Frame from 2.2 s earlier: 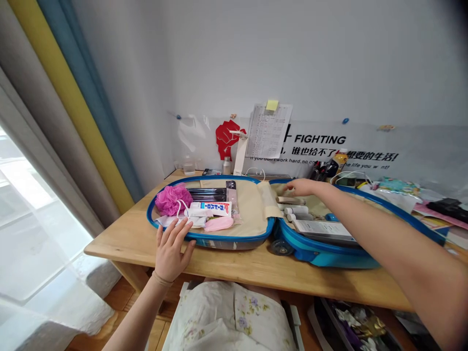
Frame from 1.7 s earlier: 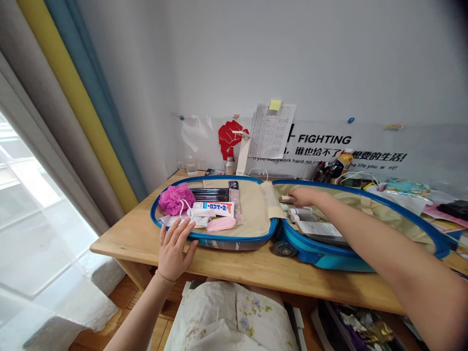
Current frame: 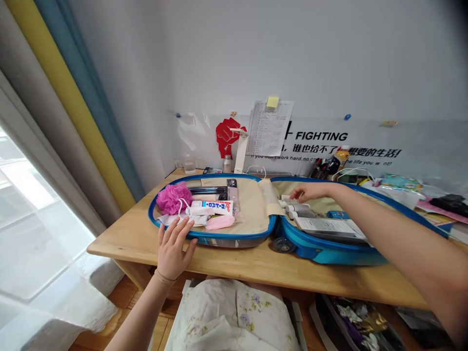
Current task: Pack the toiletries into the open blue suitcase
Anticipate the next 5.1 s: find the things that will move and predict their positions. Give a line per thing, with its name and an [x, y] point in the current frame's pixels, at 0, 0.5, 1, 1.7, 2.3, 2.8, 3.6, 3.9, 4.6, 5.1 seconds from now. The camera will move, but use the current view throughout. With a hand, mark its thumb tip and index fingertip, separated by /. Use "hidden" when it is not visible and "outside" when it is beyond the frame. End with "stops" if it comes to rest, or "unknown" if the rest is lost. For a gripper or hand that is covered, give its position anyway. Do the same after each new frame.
small white tube: [298, 208] [267, 208] [228, 208] [221, 216] stops
small white tube: [294, 214] [294, 214] hidden hidden [295, 214] [295, 211] [212, 218] [203, 220] stops

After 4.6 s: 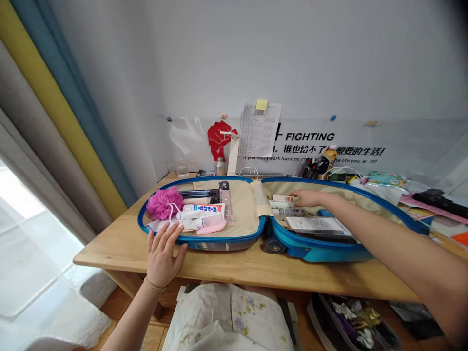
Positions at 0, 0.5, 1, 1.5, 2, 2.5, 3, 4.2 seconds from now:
slim white box with orange end: [282, 198] [279, 198] [253, 200] [225, 201] [224, 202] [221, 194] stops
right hand: [293, 208]/[289, 200] [278, 200]/[282, 201] unknown

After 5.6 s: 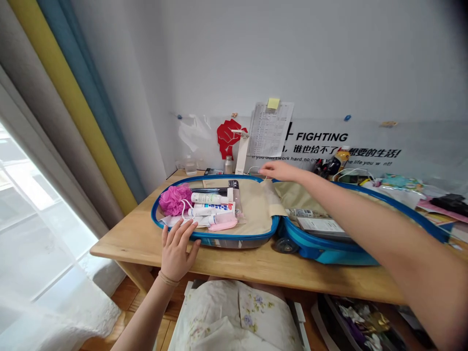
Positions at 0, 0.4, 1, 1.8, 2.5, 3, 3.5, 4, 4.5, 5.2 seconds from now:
long white carton: [322, 225] [321, 225] [323, 207] [196, 181] [200, 181] stops
clear bottle with white cap: [301, 213] [301, 213] [301, 213] [301, 213] [303, 212] [294, 194] [285, 175] [212, 188] [211, 190] hidden
right hand: [258, 173]/[258, 177] [326, 230]/[312, 216] [343, 208]/[324, 199] [202, 185]/[203, 178] [320, 218]/[313, 212] unknown

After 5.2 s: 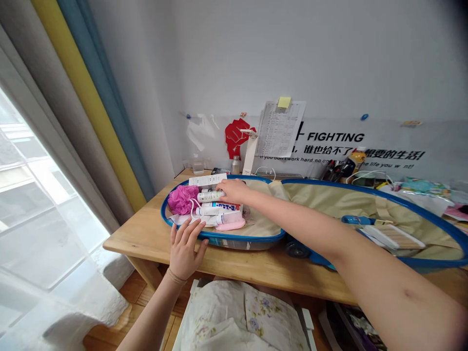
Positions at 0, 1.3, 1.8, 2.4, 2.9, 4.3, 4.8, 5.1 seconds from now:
black cylindrical bottle: hidden [350, 241] [251, 202] [206, 219] stops
small thin brown stick: [334, 220] [334, 220] [334, 220] [334, 220] [334, 220] [323, 216] [318, 200] [263, 189]
left hand: [203, 238]/[205, 221] [204, 237]/[205, 221] [203, 238]/[205, 221] [200, 228]/[200, 211] [201, 226]/[205, 210] stops
right hand: [219, 199]/[216, 191] [346, 235]/[340, 223] [256, 207]/[242, 193] [209, 224]/[200, 214] [291, 193]/[287, 194] [315, 210]/[315, 210] [312, 198]/[313, 198] [260, 190]/[259, 190]

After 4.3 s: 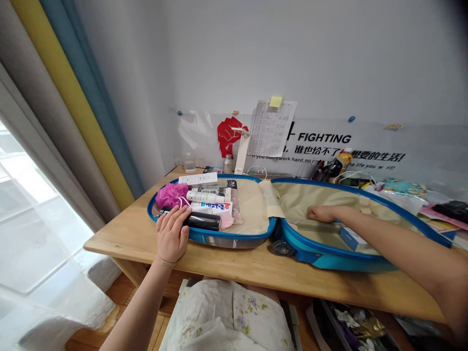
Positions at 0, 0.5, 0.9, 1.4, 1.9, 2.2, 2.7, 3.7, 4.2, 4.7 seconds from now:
small thin brown stick: [310, 214] [305, 199] [251, 188] [239, 207] stops
small blue bottle: hidden hidden hidden hidden [343, 219] [336, 215] [253, 185] [198, 203] stops
right hand: [303, 209]/[302, 208] [300, 197]/[301, 197] [249, 189]/[248, 189] [244, 187]/[247, 189] [326, 197]/[329, 196] [344, 221]/[335, 219] [258, 193]/[251, 181] [300, 200]/[300, 198] [367, 248]/[351, 226] [371, 248]/[346, 230]

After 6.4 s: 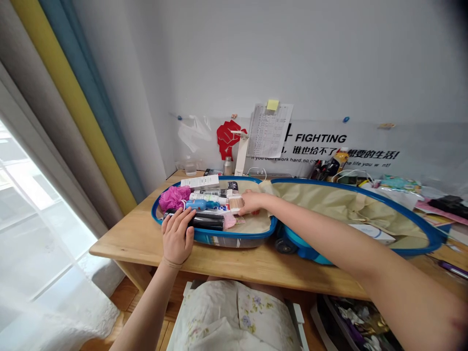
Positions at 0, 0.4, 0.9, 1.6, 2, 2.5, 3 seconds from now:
white and blue box: [372, 233] [372, 233] [354, 234] [328, 196] [245, 199] [239, 198] [239, 198]
left hand: [190, 225]/[195, 210] [190, 226]/[195, 210] [191, 226]/[195, 210] [191, 225]/[195, 210] [190, 226]/[195, 210] [190, 226]/[195, 209] [223, 233]/[227, 219]
right hand: [236, 218]/[238, 203] [270, 181]/[273, 179] [366, 245]/[338, 229] [321, 192]/[320, 181] [233, 190]/[243, 183] [238, 177]/[246, 181] [343, 242]/[336, 236]

